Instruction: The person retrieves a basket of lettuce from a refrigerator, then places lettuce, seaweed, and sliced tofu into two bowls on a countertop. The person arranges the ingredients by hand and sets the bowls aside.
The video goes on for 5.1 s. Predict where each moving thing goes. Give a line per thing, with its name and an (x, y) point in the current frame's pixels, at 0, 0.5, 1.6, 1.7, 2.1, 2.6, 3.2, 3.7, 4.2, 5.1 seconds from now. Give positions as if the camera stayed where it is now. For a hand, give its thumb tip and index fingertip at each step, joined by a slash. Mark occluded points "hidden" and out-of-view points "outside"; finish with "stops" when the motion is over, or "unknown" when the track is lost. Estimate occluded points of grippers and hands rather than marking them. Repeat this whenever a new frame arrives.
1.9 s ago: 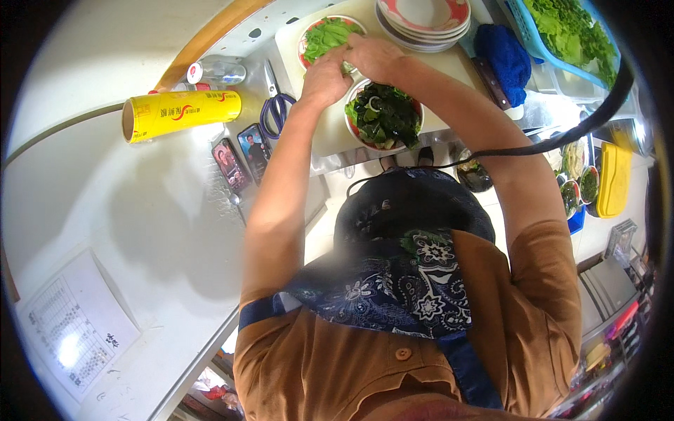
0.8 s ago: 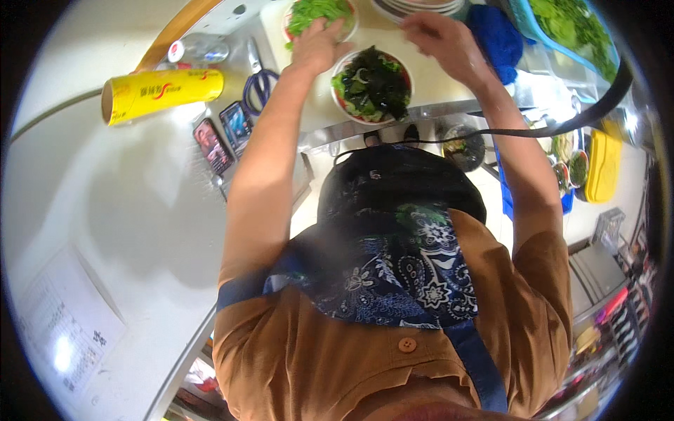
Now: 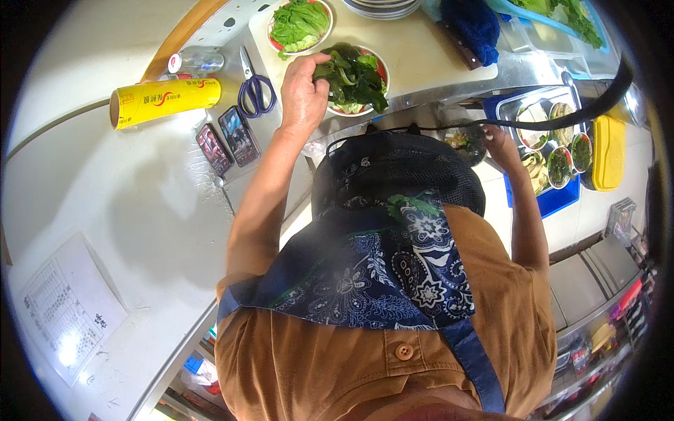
red and white bowl of seaweed: (354, 80) (341, 84) (348, 82) (347, 81) (347, 82) (349, 75) (352, 70) (349, 74) (366, 70) (363, 70)
clump of dark seaweed: (353, 77) (344, 85) (343, 80) (338, 78) (339, 88) (340, 81) (342, 70) (348, 82) (367, 75) (370, 70)
small lettuce scrap: (282, 56) (282, 56) (282, 56) (282, 56) (282, 56) (282, 56) (282, 56) (278, 58) (273, 60) (415, 77)
left hand: (317, 79)/(326, 58) (340, 91)/(336, 63) (343, 107)/(320, 81) (346, 105)/(326, 79) (331, 107)/(317, 88) (340, 87)/(338, 79) (318, 85)/(320, 81) (288, 47)/(289, 53) (270, 65)/(264, 63) (349, 69)/(363, 55)
right hand: (485, 135)/(485, 122) (375, 82)/(349, 62) (362, 89)/(334, 55) (354, 92)/(330, 64) (347, 76)/(345, 73) (359, 74)/(349, 69) (350, 76)/(337, 57) (326, 74)/(308, 49) (325, 43)/(313, 32) (502, 143)/(502, 142)

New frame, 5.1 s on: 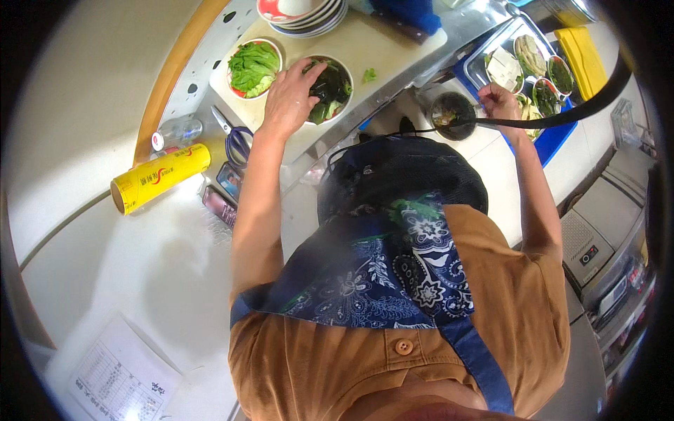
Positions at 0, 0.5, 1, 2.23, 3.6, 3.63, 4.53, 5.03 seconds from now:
red and white bowl of seaweed: (321, 89) (314, 89) (317, 86) (315, 90) (297, 97) (297, 97) (283, 108) (284, 104)
clump of dark seaweed: (327, 86) (312, 88) (325, 86) (316, 88) (299, 97) (299, 96) (282, 106) (284, 102)
left hand: (309, 94)/(314, 76) (297, 93)/(291, 80) (313, 103)/(313, 67) (306, 77)/(295, 56) (280, 99)/(273, 88) (278, 100)/(271, 89) (267, 128)/(256, 122) (268, 122)/(260, 121)
right hand: (479, 100)/(478, 98) (372, 79)/(365, 70) (422, 82)/(420, 80) (475, 113)/(470, 107) (536, 129)/(537, 127) (536, 128)/(537, 126) (537, 116)/(538, 115) (540, 118)/(542, 115)

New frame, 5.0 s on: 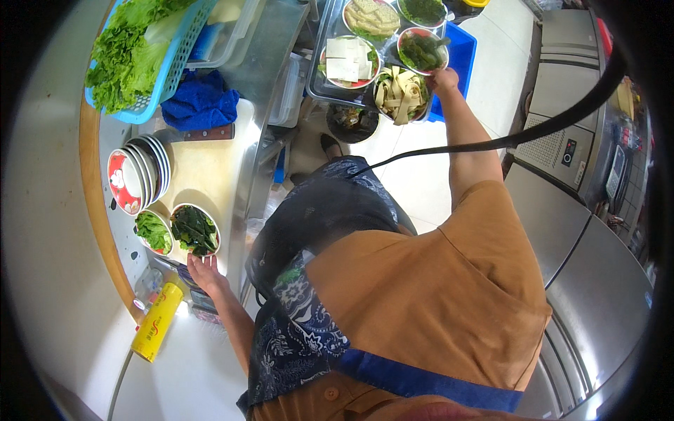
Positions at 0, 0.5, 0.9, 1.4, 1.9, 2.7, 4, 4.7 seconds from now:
red and white bowl of seaweed: (195, 229) (195, 229) (192, 243) (206, 252) (176, 272) (165, 261) (160, 270) (160, 270)
lettuce-lined red and white bowl: (154, 232) (154, 232) (154, 232) (154, 232) (154, 232) (154, 232) (191, 245) (190, 246)
lettuce-lined red and white bowl: (401, 94) (401, 94) (376, 90) (401, 90) (408, 90) (409, 91) (161, 202) (202, 293)
bunch of pale tofu strips: (400, 94) (400, 94) (376, 91) (401, 90) (407, 91) (408, 91) (164, 203) (203, 295)
clump of dark seaweed: (194, 228) (194, 228) (191, 243) (205, 251) (175, 271) (163, 260) (159, 268) (159, 268)
left hand: (191, 257)/(189, 253) (196, 255)/(197, 248) (213, 249)/(206, 238) (216, 271)/(207, 261) (193, 278)/(186, 273) (179, 267)/(178, 259) (197, 257)/(193, 254) (201, 320)/(196, 298)
right hand: (433, 67)/(434, 63) (428, 84)/(425, 77) (423, 90)/(418, 85) (428, 86)/(424, 76) (431, 87)/(426, 76) (442, 81)/(436, 69) (146, 157)/(145, 154) (180, 215)/(168, 211)

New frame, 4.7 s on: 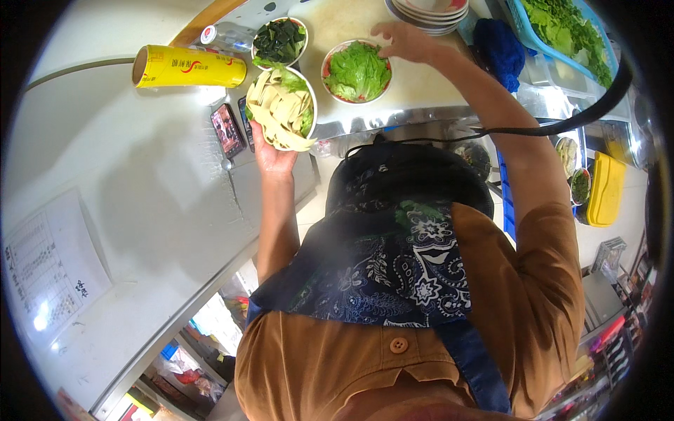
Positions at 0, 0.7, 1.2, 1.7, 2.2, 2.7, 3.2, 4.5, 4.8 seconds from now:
lettuce-lined red and white bowl: (356, 72) (358, 71) (359, 85) (359, 87) (361, 87) (370, 88) (360, 74) stops
lettuce-lined red and white bowl: (282, 105) (291, 90) (354, 48) (360, 51) (361, 55) (364, 57) (348, 59) (301, 89) (310, 85)
bunch of pale tofu strips: (280, 108) (289, 93) (346, 51) (353, 53) (353, 59) (358, 60) (349, 60) (299, 87) (308, 85)
left hand: (249, 121)/(269, 101) (260, 96)/(282, 77) (317, 52)/(343, 43) (323, 53)/(348, 44) (323, 57)/(350, 48) (319, 62)/(350, 52) (310, 63)/(338, 51) (257, 92)/(286, 76) (271, 84)/(294, 73)
right hand: (379, 50)/(374, 34) (390, 75)/(392, 71) (390, 76)/(391, 73) (389, 79)/(390, 75) (389, 87)/(382, 79) (390, 79)/(392, 72) (405, 61)/(405, 61) (501, 142)/(501, 139) (410, 54)/(392, 27)

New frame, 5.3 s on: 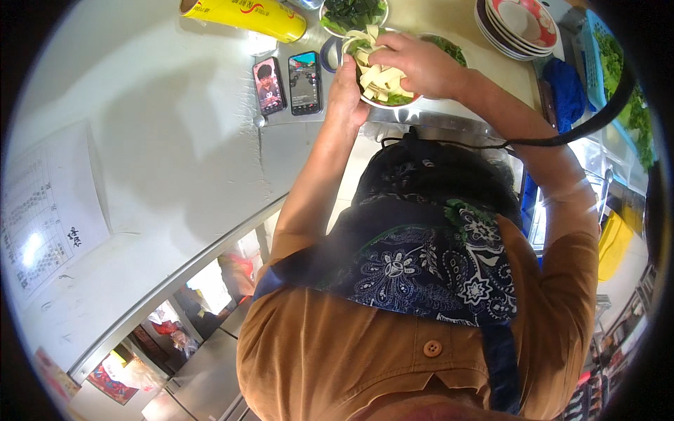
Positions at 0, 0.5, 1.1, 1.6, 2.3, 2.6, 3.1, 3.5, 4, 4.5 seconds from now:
lettuce-lined red and white bowl: (385, 72) (373, 73) (370, 74) (374, 68) (367, 67) (376, 71) (380, 67) (350, 55) (415, 6) (426, 8)
bunch of pale tofu strips: (380, 71) (402, 45) (427, 49) (435, 61) (427, 69) (436, 83) (436, 83) (428, 67) (426, 67) (422, 65)
left hand: (345, 56)/(366, 51) (333, 64)/(350, 57) (329, 67)/(338, 59) (332, 64)/(339, 54) (344, 65)/(341, 53) (363, 65)/(357, 51) (365, 72)/(352, 53) (332, 62)/(320, 44) outside outside/(409, 0)
right hand: (404, 77)/(374, 57) (425, 52)/(410, 16) (438, 46)/(426, 27) (437, 45)/(427, 36) (429, 59)/(412, 33) (379, 42)/(367, 32) (385, 27)/(383, 23) (444, 68)/(431, 40) (437, 60)/(427, 46) (440, 76)/(436, 47)

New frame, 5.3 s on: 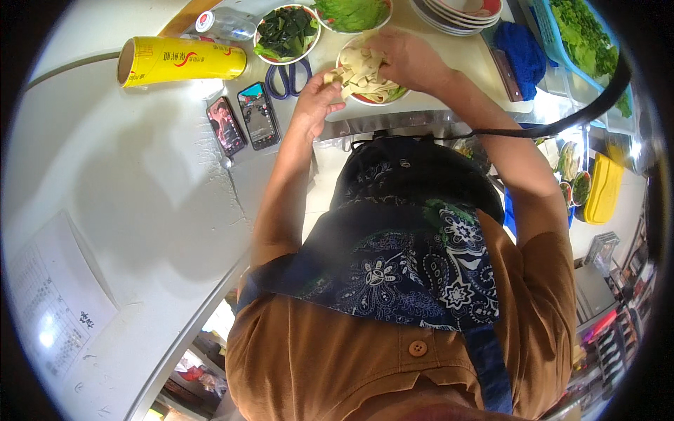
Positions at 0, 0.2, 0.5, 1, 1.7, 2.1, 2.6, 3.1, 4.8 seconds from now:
bunch of pale tofu strips: (364, 72) (365, 70) (371, 60) (360, 70) (375, 71) (370, 70) (375, 66) (371, 65) (425, 77)
left hand: (339, 83)/(336, 72) (339, 79)/(338, 69) (354, 70)/(361, 61) (341, 83)/(329, 62) (342, 67)/(341, 51) (339, 70)/(338, 57) (347, 71)/(338, 50) (333, 71)/(329, 58) (397, 49)/(401, 36)
right hand: (384, 62)/(369, 43) (373, 52)/(355, 29) (370, 50)/(353, 34) (385, 90)/(353, 60) (401, 67)/(390, 42) (394, 71)/(388, 51) (387, 40)/(382, 29) (397, 53)/(388, 33) (432, 70)/(403, 46)

